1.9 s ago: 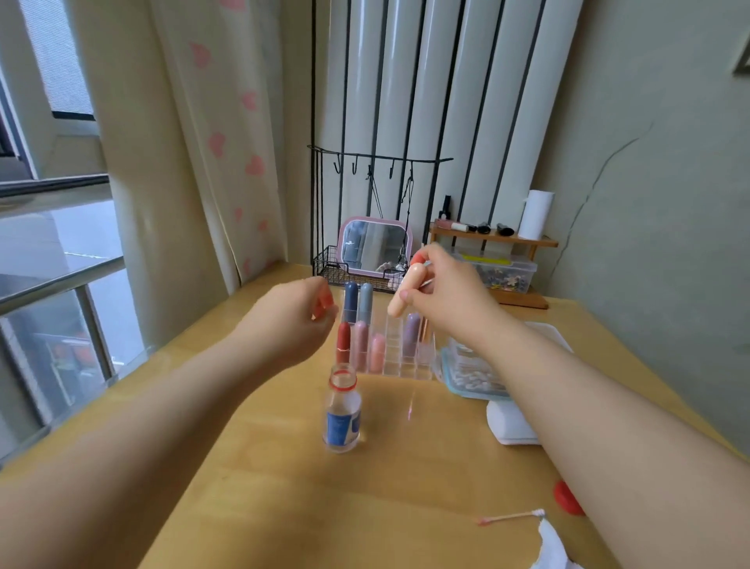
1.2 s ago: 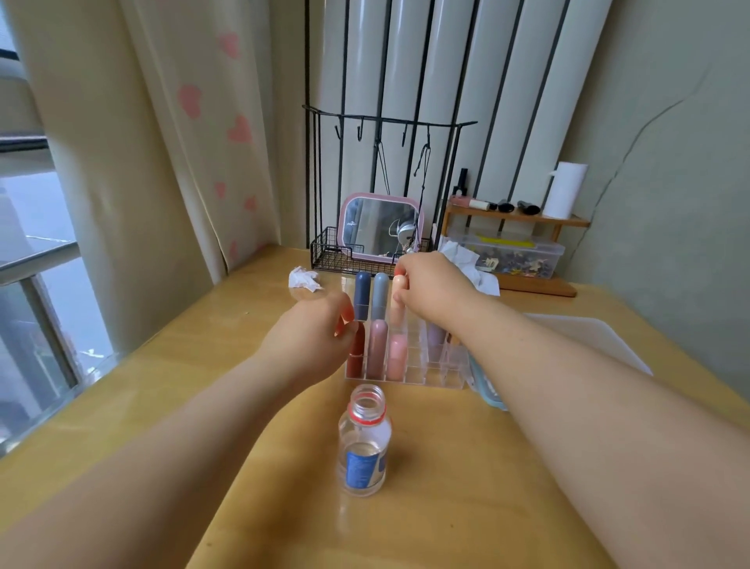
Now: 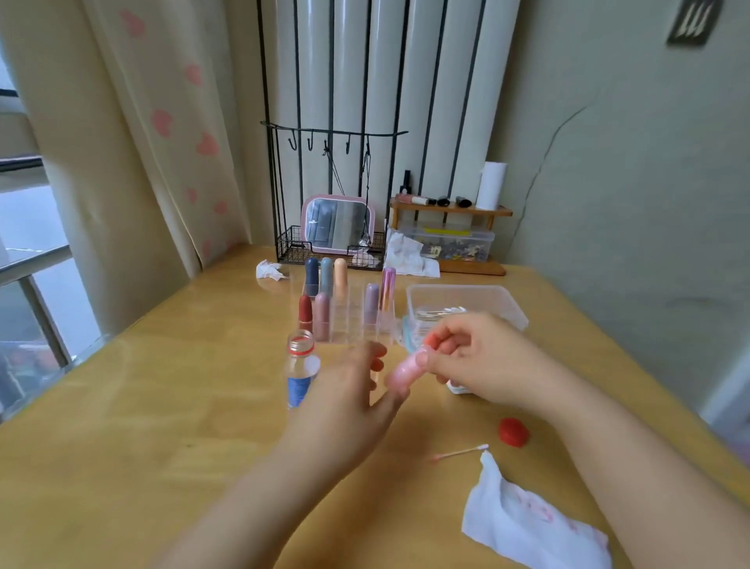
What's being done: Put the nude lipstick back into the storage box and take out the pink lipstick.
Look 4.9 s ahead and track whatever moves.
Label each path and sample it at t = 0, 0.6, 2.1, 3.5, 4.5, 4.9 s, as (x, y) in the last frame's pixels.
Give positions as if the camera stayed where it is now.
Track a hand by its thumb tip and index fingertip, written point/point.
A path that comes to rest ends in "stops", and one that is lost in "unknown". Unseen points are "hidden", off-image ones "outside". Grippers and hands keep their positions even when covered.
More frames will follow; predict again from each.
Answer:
pink lipstick: (403, 377) (410, 400) (452, 411) (410, 382) (398, 367) (375, 352)
translucent pink lipstick cap: (417, 363) (468, 395) hidden (445, 432) hidden hidden
lipstick-stained white tissue: (527, 522) (527, 522) (527, 522) (527, 522) (452, 409) (421, 418)
left hand: (412, 371)/(392, 343) (414, 407)/(417, 412) (450, 424)/(468, 435) (417, 405)/(421, 405) (403, 382)/(424, 383) (393, 365)/(406, 369)
right hand: (411, 358)/(419, 357) (456, 391)/(466, 391) (465, 397)/(433, 388) (496, 404)/(492, 397) (453, 435)/(435, 428) (479, 420)/(451, 399)

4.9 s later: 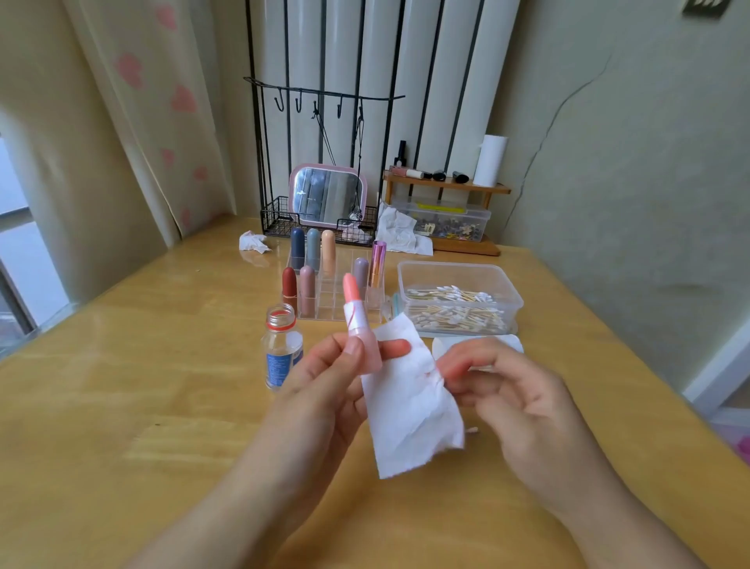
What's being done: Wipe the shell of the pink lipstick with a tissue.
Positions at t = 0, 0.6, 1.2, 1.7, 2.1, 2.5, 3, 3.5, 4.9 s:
pink lipstick: (360, 327) (431, 382) (436, 385) (451, 364) (460, 364) (461, 361) (455, 364) (449, 367) (444, 369)
lipstick-stained white tissue: (408, 399) (478, 456) (454, 443) (432, 433) (418, 428) (425, 425) (432, 427) (441, 431) (429, 434)
left hand: (379, 342)/(394, 347) (437, 406)/(428, 409) (458, 412)/(435, 407) (450, 416)/(430, 406) (448, 412)/(475, 417) (437, 412)/(464, 409) (458, 392)/(443, 395) (461, 397)/(429, 388) (445, 405)/(426, 396)
right hand: (471, 403)/(441, 380) (451, 381)/(434, 382) (441, 381)/(426, 403) (442, 371)/(411, 375) (449, 373)/(423, 389) (446, 367)/(427, 396) (458, 370)/(417, 379) (454, 368)/(416, 367) (441, 370)/(415, 378)

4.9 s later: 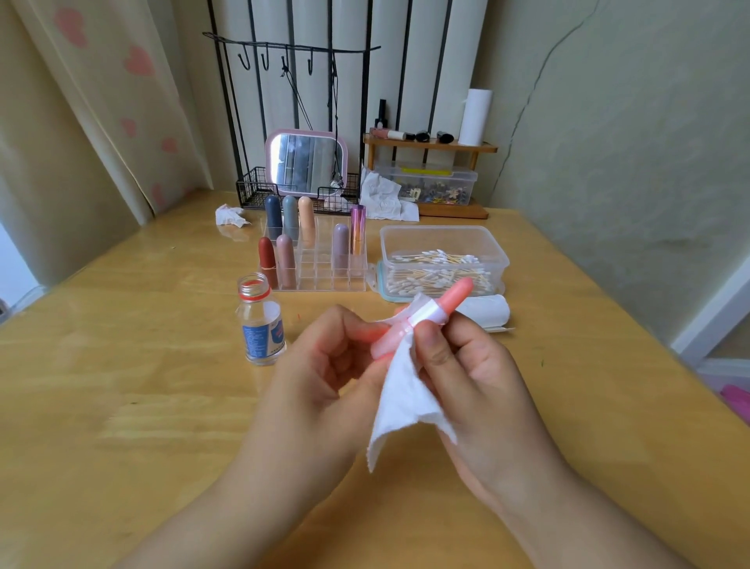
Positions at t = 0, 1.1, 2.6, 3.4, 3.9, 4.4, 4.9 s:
pink lipstick: (415, 323) (345, 328) (347, 355) stops
translucent pink lipstick cap: hidden (410, 375) (416, 352) (392, 351) (385, 349) (398, 344) (396, 352)
lipstick-stained white tissue: (407, 393) (461, 374) (441, 431) (448, 381) (418, 418) (419, 409) (420, 407)
left hand: (420, 361)/(400, 353) (352, 349)/(350, 335) (422, 368)/(424, 358) (419, 361)/(397, 347) (401, 376)/(385, 350) (396, 366)/(393, 340) (402, 352)/(384, 344)
right hand: (415, 327)/(389, 337) (463, 321)/(467, 341) (409, 384)/(400, 327) (429, 365)/(412, 356) (412, 361)/(389, 361) (417, 348)/(411, 361) (413, 356)/(406, 370)

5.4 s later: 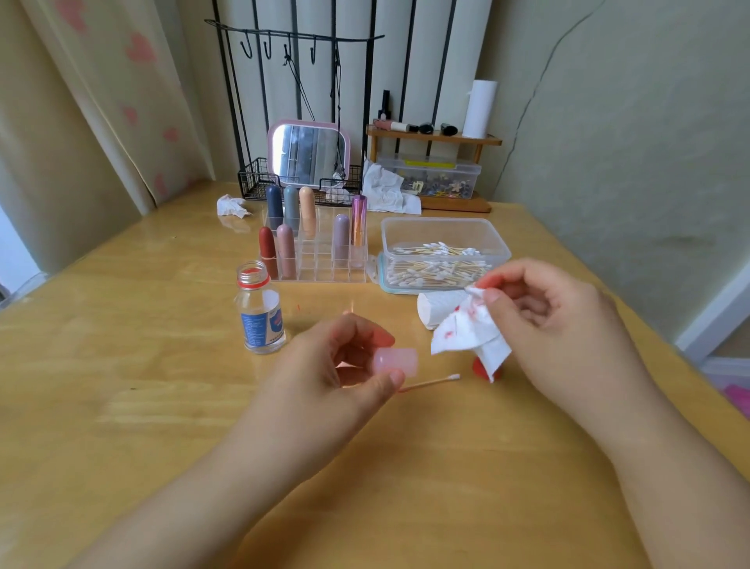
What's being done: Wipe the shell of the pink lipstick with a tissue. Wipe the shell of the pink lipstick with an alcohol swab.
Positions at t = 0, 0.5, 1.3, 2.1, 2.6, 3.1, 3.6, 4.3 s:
translucent pink lipstick cap: (395, 363) (400, 409) (393, 417) stops
lipstick-stained white tissue: (472, 332) (413, 329) (419, 349) stops
cotton swab with pink-stained tip: (428, 384) (428, 384) hidden (432, 258) (355, 272) (385, 267) (411, 328) (405, 335)
small clear alcohol bottle with blue label: (260, 310) (260, 310) (260, 310) (296, 285) (304, 286) (267, 284) (259, 297) (269, 302)
left hand: (403, 372)/(397, 350) (415, 412)/(408, 397) (255, 271)/(233, 286) (314, 309)/(296, 254) (308, 317)/(306, 256) (289, 297)/(264, 273) (288, 296)/(243, 265) (356, 348)/(349, 335)
right hand: (480, 294)/(472, 291) (420, 356)/(406, 359) (431, 337)/(434, 345) (435, 267)/(433, 262) (361, 277)/(347, 277) (401, 272)/(390, 274) (421, 338)/(422, 336) (412, 351)/(401, 339)

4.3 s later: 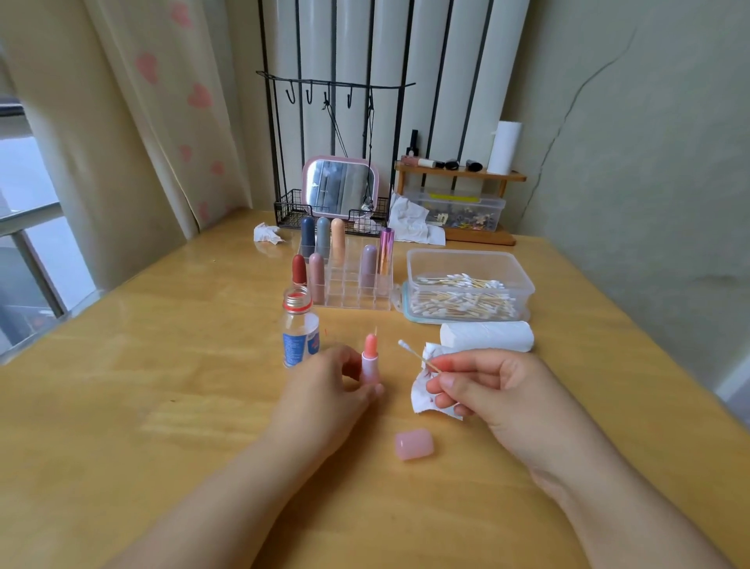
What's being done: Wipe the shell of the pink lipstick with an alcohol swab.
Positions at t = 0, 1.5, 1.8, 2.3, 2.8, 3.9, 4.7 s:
pink lipstick: (370, 365) (417, 325) (411, 325) (420, 330) (409, 314) (415, 326) (416, 321)
cotton swab with pink-stained tip: (429, 365) (485, 329) (481, 334) (484, 335) stops
left hand: (380, 375)/(374, 362) (420, 364)/(428, 349) (409, 356)/(444, 351) (408, 341)/(416, 340) (413, 350)/(426, 347) (408, 340)/(448, 357) (409, 340)/(449, 359)
right hand: (435, 381)/(425, 369) (481, 343)/(466, 335) (464, 349)/(461, 344) (466, 345)/(462, 345) (475, 342)/(463, 335) (472, 342)/(464, 340) (470, 341)/(466, 341)

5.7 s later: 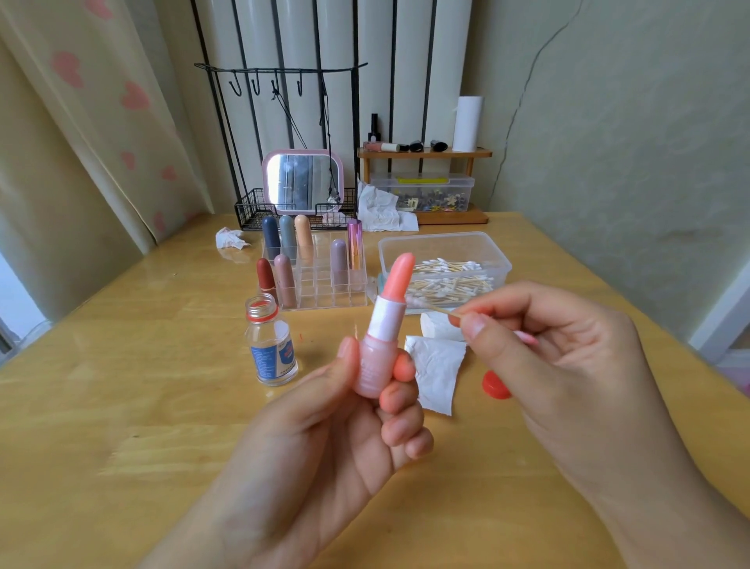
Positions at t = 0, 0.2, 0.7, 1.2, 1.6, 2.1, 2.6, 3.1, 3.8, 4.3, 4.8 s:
pink lipstick: (383, 327) (391, 334) (394, 325) (396, 330) (388, 329) (382, 332) (378, 334) (379, 342) (377, 341) (375, 337) (390, 329)
cotton swab with pink-stained tip: (466, 321) (464, 321) (465, 327) (460, 336) (453, 353) (455, 332) (434, 365) (450, 346) (434, 368) (455, 343) (461, 327)
left hand: (377, 333)/(441, 361) (385, 340)/(445, 370) (383, 374)/(413, 361) (399, 376)/(417, 358) (406, 387)/(409, 358) (411, 392)/(390, 353) (408, 386)/(374, 354) (382, 374)/(362, 355) (345, 368)/(345, 350) (382, 366)/(361, 360) (377, 350)/(437, 367)
right hand: (450, 331)/(446, 320) (450, 328)/(446, 327) (453, 334)/(444, 334) (451, 342)/(440, 356) (441, 356)/(438, 372) (449, 338)/(442, 357) (423, 371)/(428, 391) (434, 354)/(439, 377) (416, 371)/(425, 392) (433, 348)/(438, 364) (452, 331)/(440, 334)

